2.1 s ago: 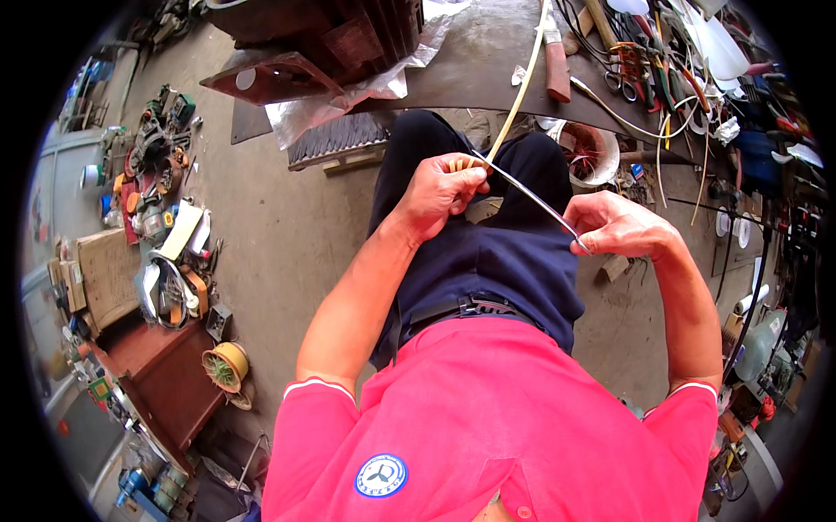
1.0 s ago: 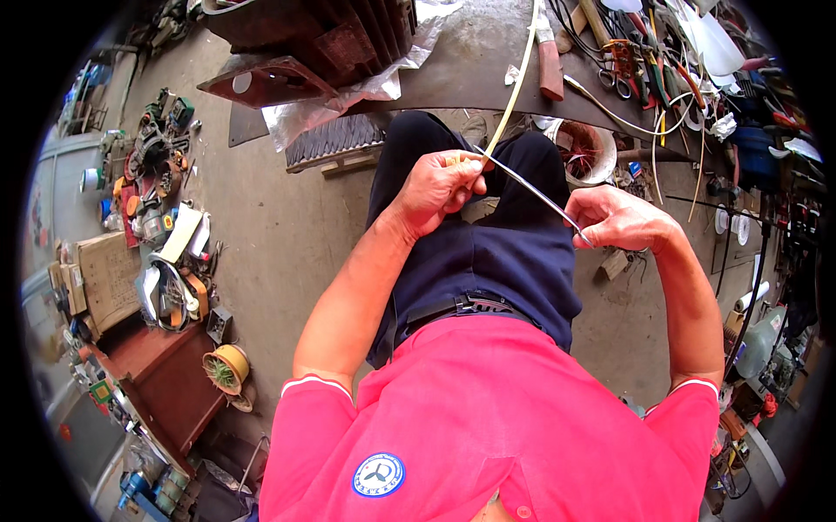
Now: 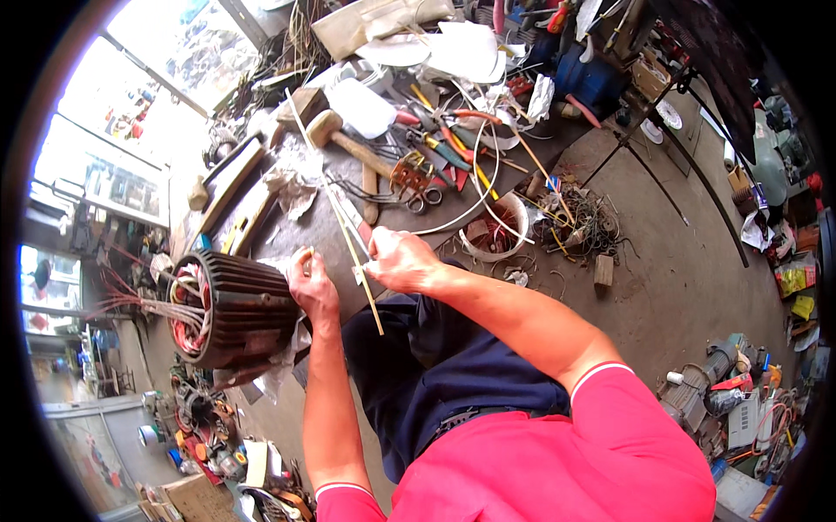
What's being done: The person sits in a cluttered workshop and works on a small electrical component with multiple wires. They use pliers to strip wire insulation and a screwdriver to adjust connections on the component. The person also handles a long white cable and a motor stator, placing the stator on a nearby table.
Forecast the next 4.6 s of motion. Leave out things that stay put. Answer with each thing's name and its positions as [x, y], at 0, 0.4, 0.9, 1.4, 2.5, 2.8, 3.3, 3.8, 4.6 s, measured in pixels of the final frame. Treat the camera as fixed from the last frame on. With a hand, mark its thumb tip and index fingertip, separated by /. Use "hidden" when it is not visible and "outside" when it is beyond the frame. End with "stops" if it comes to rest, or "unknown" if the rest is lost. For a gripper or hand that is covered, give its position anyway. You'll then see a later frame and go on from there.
orange terminal block with dark wires: [410, 175] [410, 175] [407, 169] [403, 162] [493, 347] [512, 352] [498, 353] [492, 358] [486, 357]
short pale yellow sleeve piece: hidden hidden hidden [308, 281] [462, 346] [475, 346] [468, 360] [462, 354] [460, 367]
bunch of short yellow sleeve pieces: [350, 325] [337, 306] [323, 283] [299, 280] [310, 281] stops
left hand: [314, 257]/[310, 254] [317, 271]/[313, 271] [322, 265]/[317, 267] [320, 277]/[316, 275] [469, 354]/[465, 349] [480, 357]/[477, 346] [474, 367]/[465, 361] [468, 364]/[465, 360] [467, 374]/[461, 368]
right hand: [367, 266]/[378, 252] [355, 234]/[355, 228] [354, 171]/[360, 168] [427, 49]/[418, 49] [538, 253]/[526, 266] [558, 251]/[546, 259] [566, 261]/[558, 265] [556, 266]/[549, 265] [478, 330]/[468, 323]

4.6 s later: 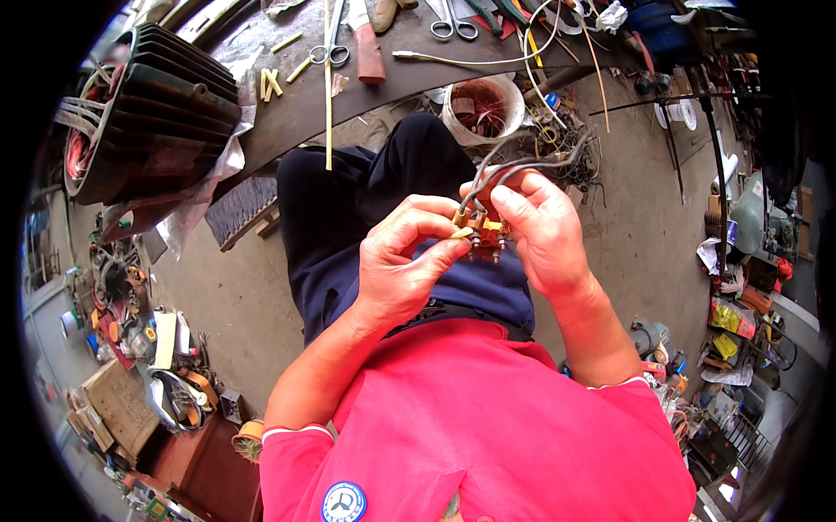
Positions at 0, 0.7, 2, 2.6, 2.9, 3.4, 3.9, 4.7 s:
orange terminal block with dark wires: [485, 232] [468, 245] [410, 232] [457, 201] [448, 193] [436, 199] [411, 201] [392, 223]
short pale yellow sleeve piece: [461, 234] [437, 219] [334, 275] [364, 272] [364, 268] [362, 266] [363, 265] [370, 295]
left hand: [467, 246]/[462, 235] [442, 230]/[439, 223] [350, 282]/[344, 260] [370, 271]/[368, 250] [370, 271]/[365, 248] [365, 269]/[362, 251] [370, 271]/[364, 250] [387, 272]/[373, 262]
right hand: [500, 190]/[485, 179] [530, 148]/[517, 159] [404, 268]/[387, 258] [415, 262]/[404, 252] [412, 258]/[410, 249] [406, 260]/[413, 250] [405, 255]/[412, 247] [397, 263]/[405, 259]

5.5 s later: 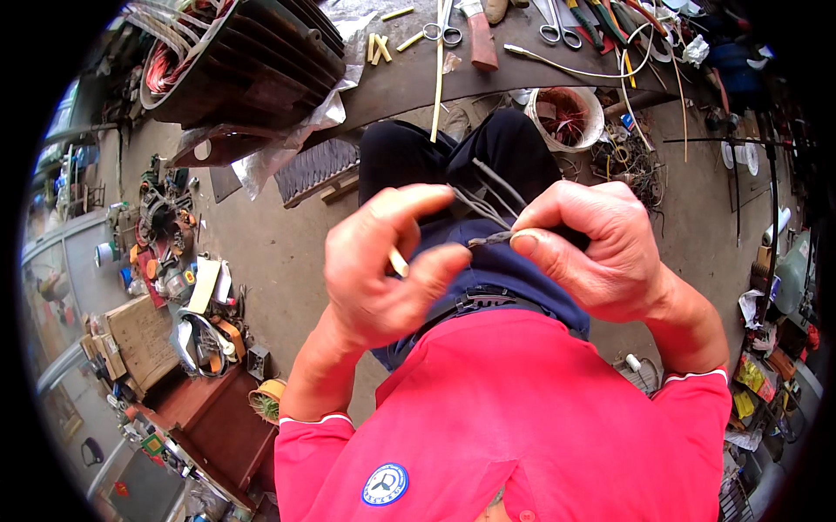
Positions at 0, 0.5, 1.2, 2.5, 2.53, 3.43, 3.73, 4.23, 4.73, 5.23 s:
orange terminal block with dark wires: [509, 215] [540, 188] [532, 200] [533, 191] [533, 189] [503, 201] [536, 179] [493, 209] [541, 178] [534, 197]
short pale yellow sleeve piece: [398, 262] [393, 271] [386, 284] [459, 250] [459, 250] [453, 241] [462, 240] [467, 241] [468, 244] [470, 252]
left hand: [458, 245]/[447, 204] [365, 234]/[368, 259] [450, 254]/[437, 274] [470, 255]/[473, 231] [469, 255]/[473, 231] [460, 250]/[455, 232] [460, 248]/[466, 246] [463, 248]/[466, 223] [471, 255]/[467, 238] [468, 260]/[470, 239]
right hand: [520, 240]/[530, 238] [535, 224]/[542, 223] [527, 240]/[533, 231] [510, 248]/[520, 240] [511, 249]/[520, 241] [503, 235]/[520, 227] [500, 240]/[516, 229] [500, 240]/[518, 235] [496, 245]/[516, 240] [494, 259]/[512, 250]

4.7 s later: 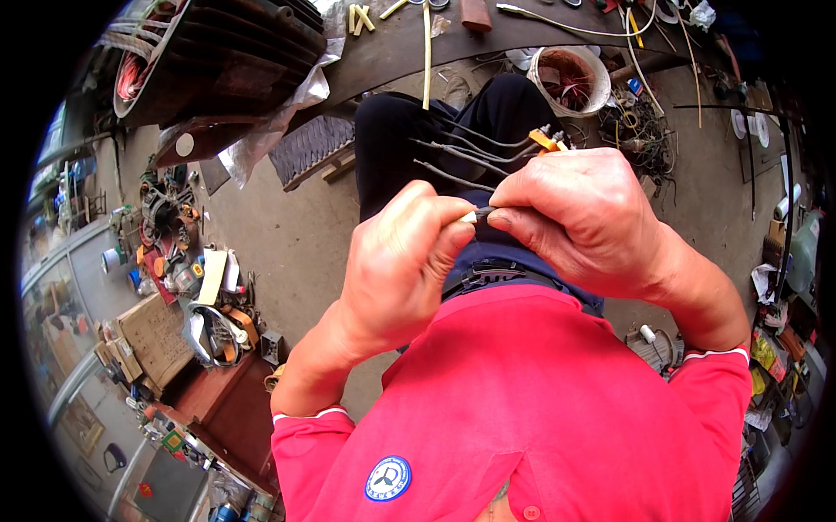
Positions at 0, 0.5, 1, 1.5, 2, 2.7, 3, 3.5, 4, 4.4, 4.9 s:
orange terminal block with dark wires: [546, 141] [540, 163] [492, 195] [549, 176] [520, 163] [524, 179] [525, 173] [480, 233] [514, 173] [462, 255] [470, 268]
short pale yellow sleeve piece: [468, 218] [471, 226] [468, 238] [482, 239] [448, 238] [463, 237] [464, 232] [450, 235] [442, 237] [437, 237] [430, 238]
left hand: [472, 230]/[466, 211] [470, 235]/[470, 212] [465, 246]/[461, 227] [479, 251]/[469, 231] [442, 251]/[433, 231] [455, 252]/[442, 234] [454, 244]/[448, 227] [437, 249]/[427, 239] [448, 251]/[446, 230] [420, 243]/[406, 233] [422, 267]/[416, 249]
right hand: [499, 218]/[521, 212] [498, 233]/[517, 223] [510, 236]/[525, 223] [503, 240]/[522, 233] [501, 235]/[508, 227] [494, 242]/[506, 233] [495, 240]/[497, 227] [504, 233]/[505, 225] [505, 225]/[496, 223] [474, 222]/[457, 222] [473, 227]/[466, 223]

